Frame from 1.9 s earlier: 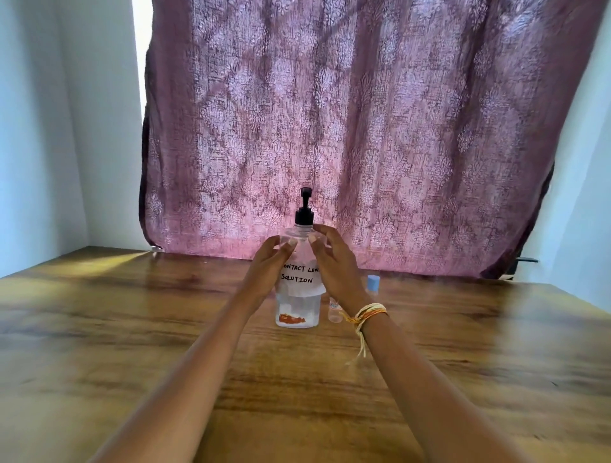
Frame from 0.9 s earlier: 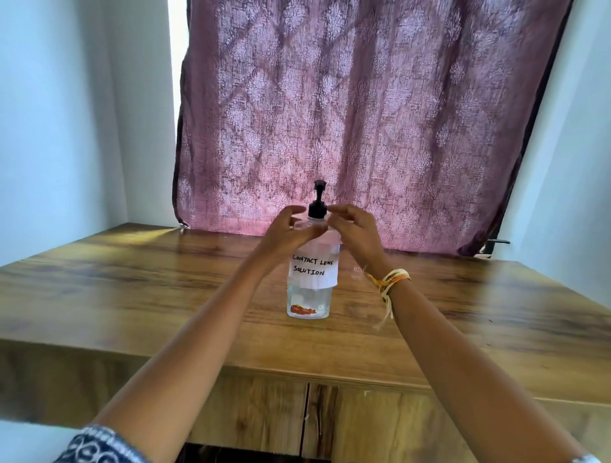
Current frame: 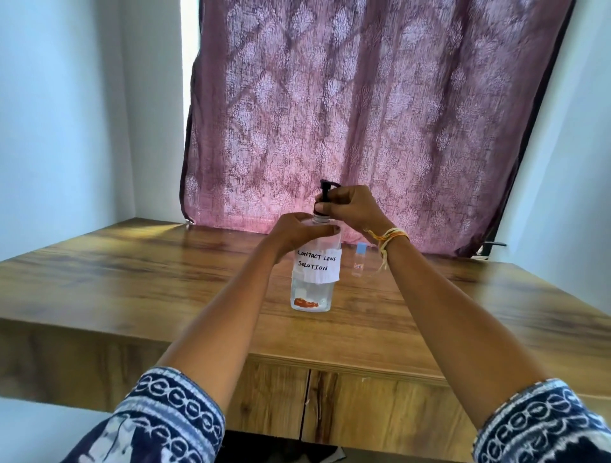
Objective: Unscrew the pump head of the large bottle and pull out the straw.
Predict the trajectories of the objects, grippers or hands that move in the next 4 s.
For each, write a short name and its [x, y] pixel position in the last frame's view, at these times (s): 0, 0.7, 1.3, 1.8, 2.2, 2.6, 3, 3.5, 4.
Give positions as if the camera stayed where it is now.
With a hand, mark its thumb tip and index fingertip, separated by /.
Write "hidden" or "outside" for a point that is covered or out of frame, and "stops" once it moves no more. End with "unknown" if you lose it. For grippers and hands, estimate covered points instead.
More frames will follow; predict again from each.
black pump head with straw: [324, 202] [323, 205] [322, 205] [324, 201] [324, 200] [323, 201] [323, 199] [348, 165] [393, 139]
right hand: [318, 211]/[319, 203] [318, 216]/[316, 201] [317, 216]/[315, 200] [315, 213]/[316, 199] [313, 212]/[317, 196] [310, 212]/[316, 197] [315, 211]/[322, 196] [346, 166]/[349, 159] [389, 128]/[397, 124]

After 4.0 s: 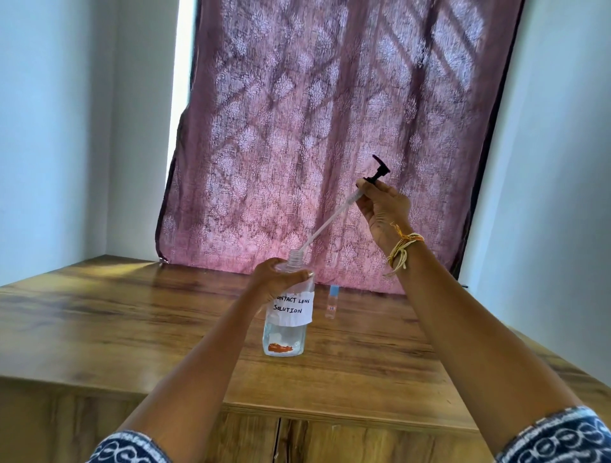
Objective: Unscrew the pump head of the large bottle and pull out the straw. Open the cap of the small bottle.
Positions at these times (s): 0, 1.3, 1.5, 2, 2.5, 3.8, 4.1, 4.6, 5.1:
large clear labeled bottle: [289, 309] [288, 306] [277, 297] [269, 289] stops
black pump head with straw: [358, 194] [344, 327] [347, 328] [361, 333] stops
small clear bottle: hidden hidden [307, 302] [307, 302] [299, 311] [295, 333] stops
small blue cap: hidden hidden [309, 289] [309, 289] [301, 295] [299, 310] stops
left hand: [312, 274]/[292, 269] [286, 345]/[285, 309] [278, 331]/[271, 304] [268, 323]/[258, 294] [269, 330]/[257, 298] [302, 341]/[297, 333] stops
right hand: [355, 185]/[361, 182] [346, 329]/[351, 330] [338, 324]/[350, 329] [301, 298]/[313, 280] [298, 310]/[300, 290] [287, 315]/[295, 308] [289, 313]/[295, 309] [286, 318]/[296, 304] [293, 317]/[297, 301]

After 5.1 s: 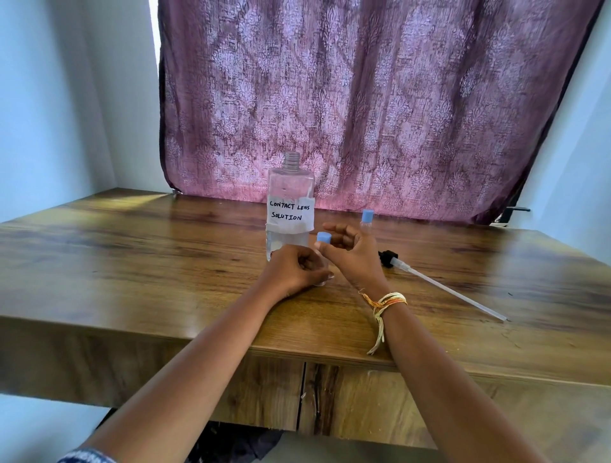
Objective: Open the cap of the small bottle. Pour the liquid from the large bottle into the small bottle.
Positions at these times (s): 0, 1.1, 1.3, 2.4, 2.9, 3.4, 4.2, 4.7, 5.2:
large clear labeled bottle: [289, 212] [289, 212] [289, 212] [289, 212] [289, 212] [289, 212] [293, 217] [301, 222] [299, 216]
small clear bottle: [322, 266] [323, 265] [322, 265] [321, 260] [301, 264] [252, 252] stops
small blue cap: [324, 238] [324, 238] [326, 237] [343, 260] hidden hidden [338, 261] stops
left hand: [332, 277]/[323, 270] [332, 277]/[321, 269] [332, 276]/[321, 269] [321, 286]/[317, 262] [303, 277]/[295, 258] [255, 262]/[250, 241] [269, 251]/[262, 242] [267, 242]/[265, 240] [262, 244]/[261, 239]
right hand: [318, 247]/[323, 229] [322, 242]/[322, 230] [326, 239]/[323, 228] [342, 265]/[348, 247] [318, 277]/[314, 272] [299, 236]/[312, 214] [286, 199]/[291, 188] [284, 209]/[296, 180] [277, 232]/[279, 189]

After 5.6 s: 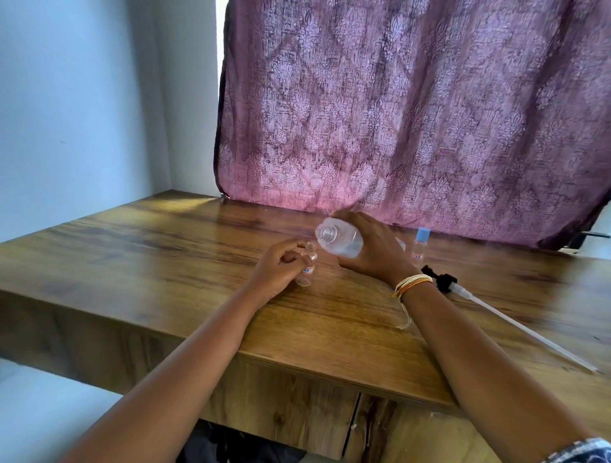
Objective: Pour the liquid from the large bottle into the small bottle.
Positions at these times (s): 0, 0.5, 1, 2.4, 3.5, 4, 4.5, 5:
right hand: [333, 257]/[332, 219] [337, 253]/[334, 216] [333, 251]/[332, 218] [336, 239]/[334, 216] [338, 237]/[335, 214] [339, 238]/[335, 213] [339, 239]/[334, 214] [331, 243]/[333, 208]

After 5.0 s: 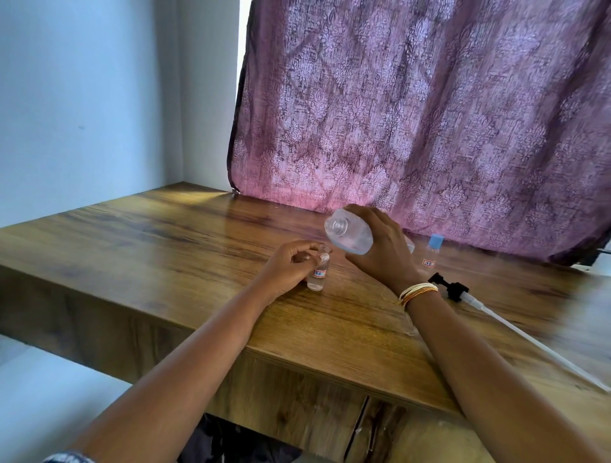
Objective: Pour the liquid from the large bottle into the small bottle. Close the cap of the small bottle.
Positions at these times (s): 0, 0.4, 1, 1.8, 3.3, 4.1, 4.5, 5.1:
small clear bottle: [319, 271] [319, 270] [318, 271] [353, 293] [424, 307] stops
small blue cap: hidden [408, 288] [408, 288] [408, 296] [419, 273] [415, 273] stops
left hand: [323, 258]/[331, 250] [324, 258]/[330, 250] [329, 276]/[329, 254] [352, 298]/[358, 272] [408, 284]/[412, 277] [406, 288]/[411, 278] stops
right hand: [343, 245]/[347, 210] [351, 220]/[368, 190] [358, 220]/[367, 198] [403, 297]/[394, 286] [416, 274]/[412, 257] [409, 281]/[418, 254] [414, 282]/[422, 252] [417, 279]/[420, 255]

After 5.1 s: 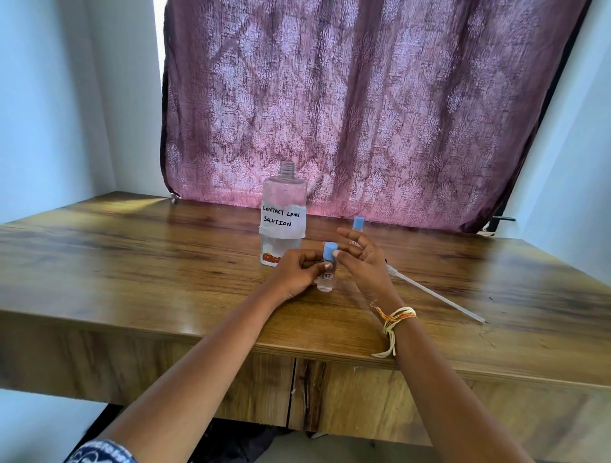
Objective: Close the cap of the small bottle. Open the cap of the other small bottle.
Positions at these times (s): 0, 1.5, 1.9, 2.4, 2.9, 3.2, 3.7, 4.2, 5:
small clear bottle: [327, 274] [336, 265] [336, 259] stops
small blue cap: [329, 251] [339, 243] stops
small clear bottle with blue cap: [358, 230] [358, 230] [358, 230] [355, 234] [356, 229] [368, 228] [313, 283] [288, 270] [288, 269]
left hand: [331, 266]/[334, 258] [319, 275]/[323, 258] [318, 274]/[324, 264] [314, 262]/[319, 258] [315, 268]/[322, 264] [310, 271]/[320, 269] [301, 279]/[308, 273] [289, 287]/[290, 273] [295, 286]/[294, 273]
right hand: [336, 255]/[338, 235] [330, 274]/[338, 259] [333, 284]/[343, 265] [356, 238]/[364, 231] [349, 227]/[359, 216] [359, 222]/[372, 207] [304, 277]/[315, 253] [276, 254]/[289, 247] [282, 253]/[289, 241]

